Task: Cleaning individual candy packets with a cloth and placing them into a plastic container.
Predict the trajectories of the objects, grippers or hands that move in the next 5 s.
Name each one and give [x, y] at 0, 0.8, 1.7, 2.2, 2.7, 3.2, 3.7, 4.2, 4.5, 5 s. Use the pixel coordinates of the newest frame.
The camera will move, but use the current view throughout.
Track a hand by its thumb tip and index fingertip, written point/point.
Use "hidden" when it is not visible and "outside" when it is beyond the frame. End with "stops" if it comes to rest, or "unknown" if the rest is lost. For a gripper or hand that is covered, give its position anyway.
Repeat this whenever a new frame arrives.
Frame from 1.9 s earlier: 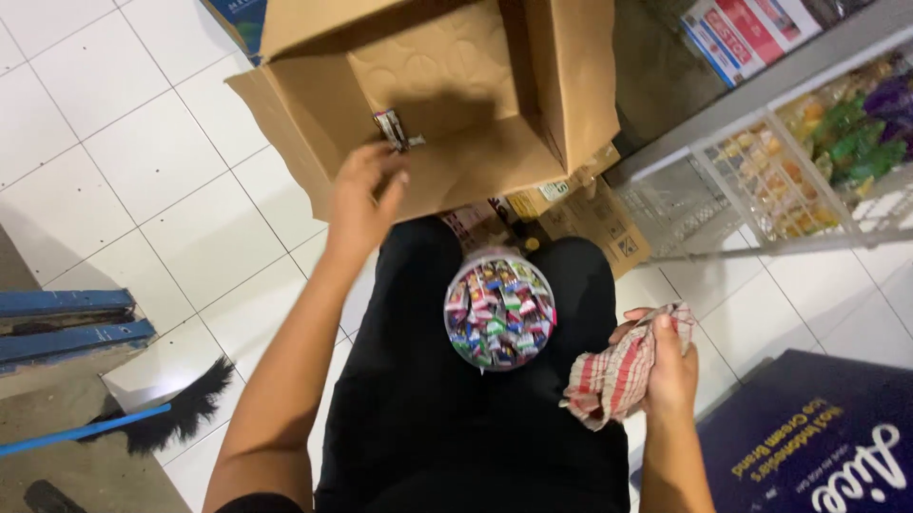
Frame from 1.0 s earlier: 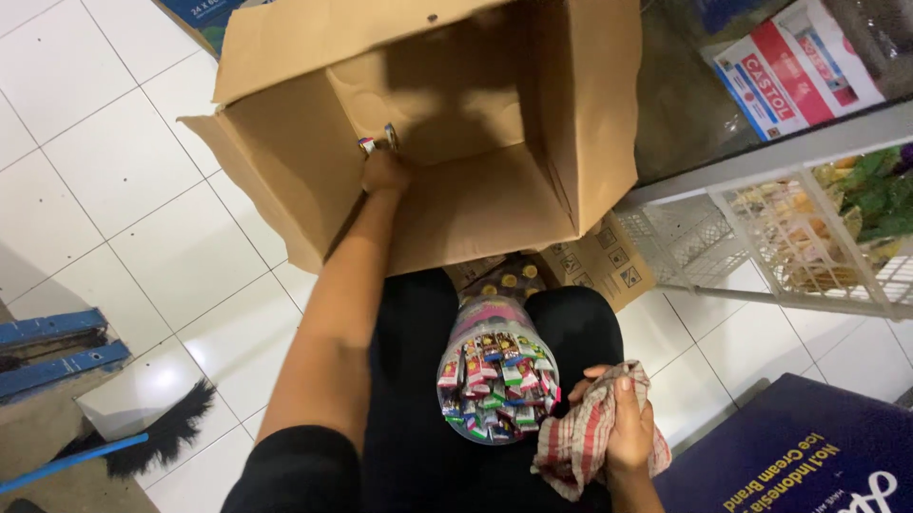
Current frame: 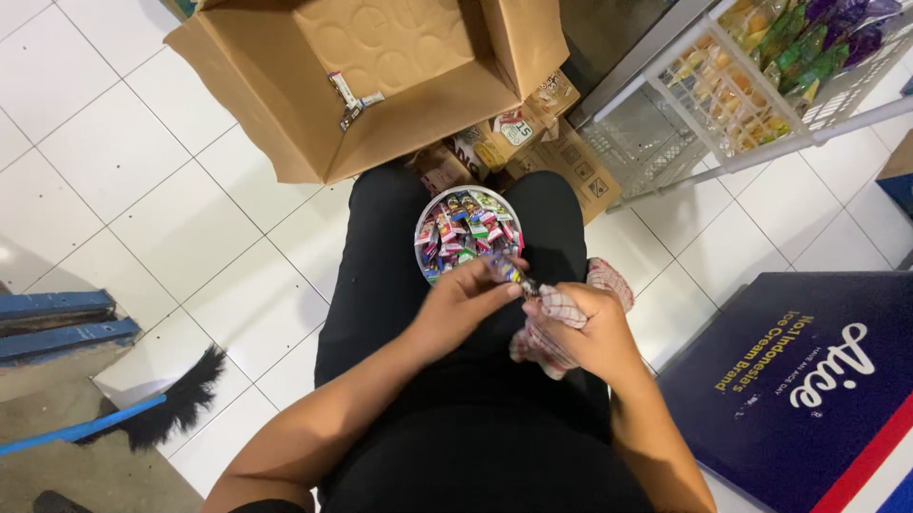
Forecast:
red and white checked cloth: [556, 325] [563, 338] [607, 320] [605, 324] [600, 304] [585, 305] [575, 303] [578, 309] [591, 327] [622, 315]
small candy packet: [514, 275] [508, 318] [457, 210] hidden hidden hidden hidden hidden hidden hidden
small candy packet: hidden hidden hidden hidden [351, 108] [367, 102] [379, 98] [519, 303] [523, 319] [591, 282]
left hand: [512, 289]/[521, 270] [509, 324]/[513, 321] [451, 212]/[457, 203] [471, 214]/[478, 204] [473, 198]/[476, 183] [380, 127]/[373, 121] [361, 112]/[364, 101] [534, 321]/[536, 308] [512, 344]/[520, 321] [230, 272]/[186, 267]
right hand: [528, 321]/[540, 315] [544, 329]/[547, 311] [597, 289]/[608, 287] [591, 292]/[598, 283] [590, 255]/[596, 250] [570, 266]/[572, 261] [561, 285]/[578, 249] [582, 322]/[579, 267] [574, 344]/[578, 308] [606, 296]/[628, 280]

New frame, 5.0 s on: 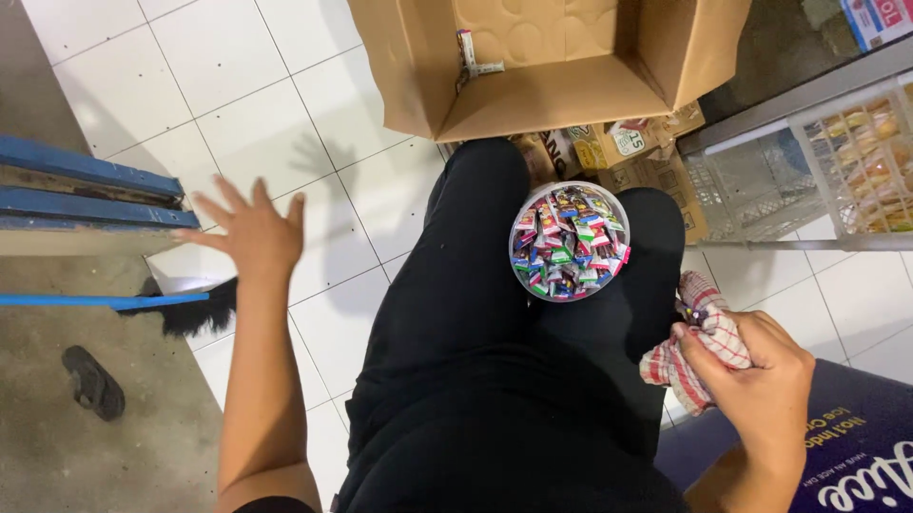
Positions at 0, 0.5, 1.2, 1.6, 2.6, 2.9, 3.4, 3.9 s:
red and white checked cloth: [695, 353] [628, 332] [638, 321] [641, 339] [684, 327] [671, 320] [656, 315] [698, 262]
small candy packet: [690, 313] [596, 312] [551, 279] [525, 260] hidden hidden hidden hidden
small red and white candy packet: [466, 50] [466, 50] [466, 50] [466, 50] [466, 50] [480, 53] [511, 61] [556, 73]
left hand: [308, 199]/[268, 183] [583, 326]/[593, 312] [568, 340]/[569, 330] [503, 282]/[496, 278] [554, 185]/[558, 159] [468, 60]/[470, 51] [446, 56]/[448, 43] [511, 91]/[538, 69]
right hand: [683, 330]/[713, 321] [603, 338]/[619, 311] [569, 362]/[582, 306] [615, 329]/[622, 316] [681, 288]/[688, 282] [674, 275]/[679, 272] [657, 275]/[666, 267] [727, 253]/[735, 229]

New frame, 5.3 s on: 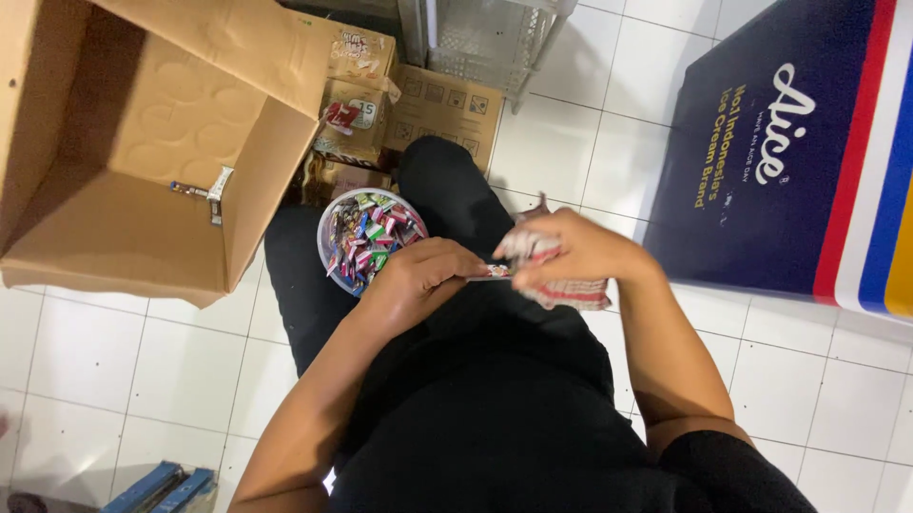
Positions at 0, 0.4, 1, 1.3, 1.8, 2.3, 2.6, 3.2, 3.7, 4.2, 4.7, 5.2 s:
red and white checked cloth: [549, 271] [519, 260] [503, 207] [506, 207] [533, 227] [539, 229] [529, 230] [529, 221] [539, 233] [543, 238] [515, 265] [544, 272]
clear plastic candy jar: [371, 239] [371, 239] [390, 252] [399, 262] [417, 266] [421, 248] [418, 251] [421, 246] [421, 242] [433, 240] [437, 261] [469, 250]
large open cardboard box: [157, 150] [157, 150] [157, 150] [157, 150] [157, 150] [157, 150] [157, 150] [157, 150] [169, 150] [189, 146] [243, 105] [252, 90]
small red and white candy packet: [488, 271] [457, 211] hidden hidden hidden hidden hidden hidden hidden hidden hidden hidden
left hand: [465, 283]/[475, 272] [357, 226]/[332, 189] [356, 219]/[371, 193] [358, 230]/[375, 204] [395, 233]/[403, 209] [398, 207]/[411, 193] [399, 205]/[412, 192] [388, 205]/[402, 183] [333, 158]/[290, 139] [346, 161]/[341, 148] [403, 189]/[406, 162] [408, 188]/[411, 151]
right hand: [519, 277]/[505, 254] [476, 237]/[481, 210] [403, 214]/[412, 197] [385, 204]/[398, 175] [414, 222]/[434, 195] [444, 221]/[453, 196] [425, 211]/[449, 190] [441, 228]/[420, 201] [439, 212]/[443, 184] [471, 223]/[468, 196] [496, 249]/[494, 217] [532, 245]/[532, 213]

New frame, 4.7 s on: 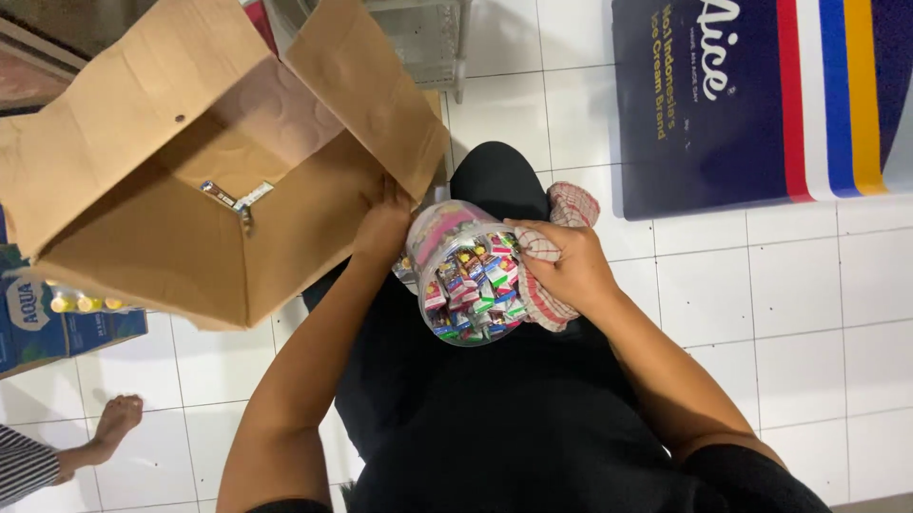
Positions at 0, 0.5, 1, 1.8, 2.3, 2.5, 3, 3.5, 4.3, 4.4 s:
red and white checked cloth: [546, 264] [576, 264] [577, 264] [571, 289] [577, 287] [568, 295] [573, 246] [590, 251] [563, 248] [582, 218]
clear plastic candy jar: [468, 278] [497, 259] [495, 259] [481, 292] [485, 285] [478, 286] [477, 294] [493, 288] [459, 280] [459, 280]
large open cardboard box: [228, 171] [230, 153] [269, 138] [285, 163] stops
small dark candy packet: [230, 274] [230, 274] [230, 274] [230, 274] [230, 274] [230, 274] [230, 274] [230, 274] [230, 274] [251, 273]
left hand: [401, 211]/[396, 184] [403, 208]/[397, 172] [406, 211]/[407, 180] [476, 308]/[457, 270] [464, 302]/[440, 270] [445, 286]/[437, 248] [445, 290]/[446, 260] [471, 299]/[463, 264] [339, 212]/[320, 190] [301, 178]/[290, 167]
right hand: [523, 253]/[514, 223] [558, 241]/[550, 210] [545, 244]/[530, 212] [515, 262]/[499, 237] [523, 256]/[503, 233] [518, 264]/[497, 234] [485, 272]/[481, 267] [525, 269]/[505, 255] [550, 215]/[538, 197] [574, 172]/[568, 166]

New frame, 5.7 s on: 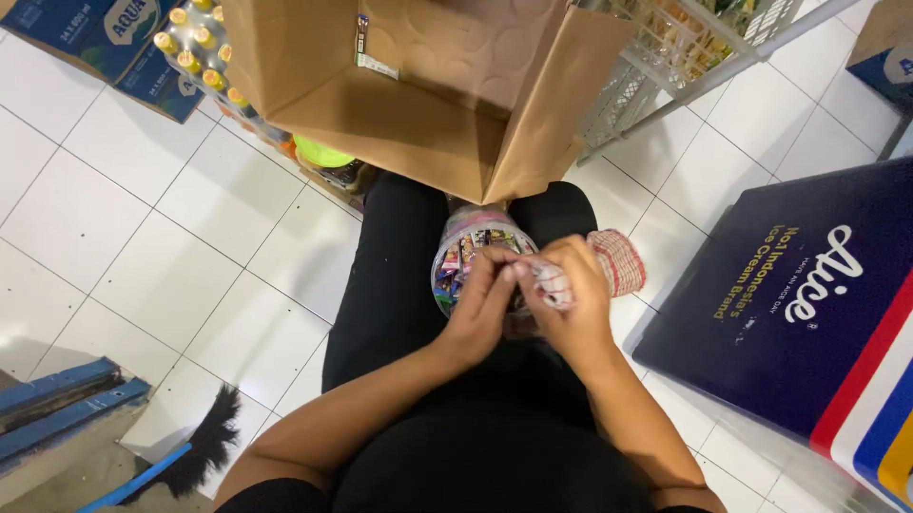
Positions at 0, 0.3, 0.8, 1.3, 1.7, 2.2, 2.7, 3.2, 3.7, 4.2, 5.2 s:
red and white checked cloth: [578, 274] [590, 287] [596, 286] [606, 268] [603, 255] [642, 249] [644, 254] [609, 211] [549, 228] [471, 254] [529, 229]
small dark candy packet: [511, 265] [484, 286] [494, 302] [479, 244] hidden hidden hidden hidden hidden hidden hidden
small green and white candy packet: [377, 66] [377, 66] [377, 66] [377, 66] [377, 66] [381, 85] [384, 97] [464, 155] [441, 247] [423, 226] hidden
left hand: [514, 275]/[521, 261] [491, 303]/[505, 248] [467, 279]/[510, 278] [406, 239]/[417, 220] [420, 198]/[422, 183] [421, 85]/[421, 84] [421, 86]/[417, 85] [459, 140]/[462, 134] [447, 250]/[447, 250] [401, 222]/[418, 242] [387, 207]/[393, 205]
right hand: [509, 275]/[528, 258] [496, 316]/[506, 268] [506, 346]/[507, 303] [491, 276]/[481, 244] [491, 263]/[489, 245] [648, 212]/[657, 194] [654, 212]/[661, 198] [613, 179]/[635, 150] [457, 270]/[455, 230] [476, 260]/[437, 222] [526, 207]/[514, 172]

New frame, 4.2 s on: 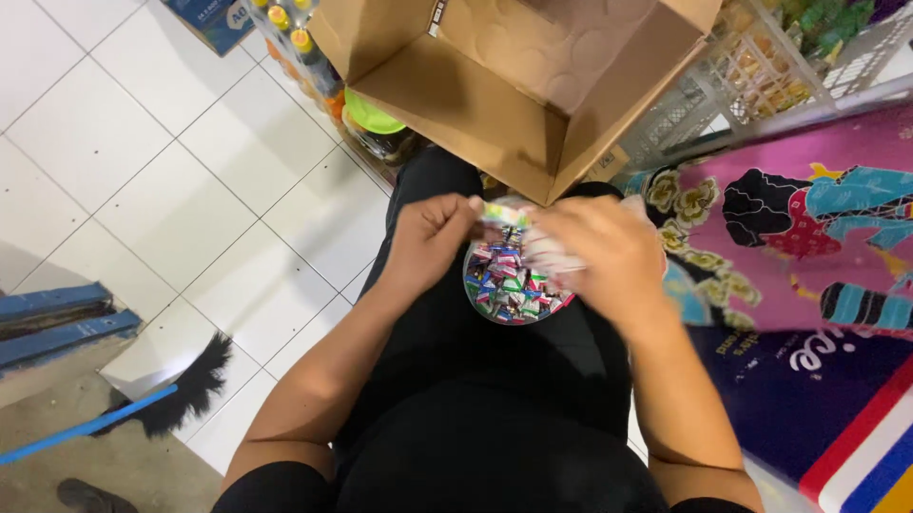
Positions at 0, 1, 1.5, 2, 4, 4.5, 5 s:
red and white checked cloth: [556, 254] [610, 240] [615, 228] [606, 210] hidden [424, 191] [402, 236]
clear plastic candy jar: [516, 271] [516, 271] [531, 270] [519, 266] hidden hidden [303, 284]
large open cardboard box: [506, 71] [506, 71] [547, 70] [560, 66] outside stops
small green and white candy packet: [502, 215] hidden hidden hidden hidden hidden [296, 240]
left hand: [477, 206]/[485, 229] [451, 187]/[456, 186] [511, 246]/[524, 210] [478, 239]/[500, 209] unknown
right hand: [554, 260]/[534, 216] [609, 218]/[609, 182] [593, 168]/[632, 147] [615, 153]/[630, 148] [442, 203]/[440, 194] [402, 181]/[386, 157] [392, 238]/[377, 198]

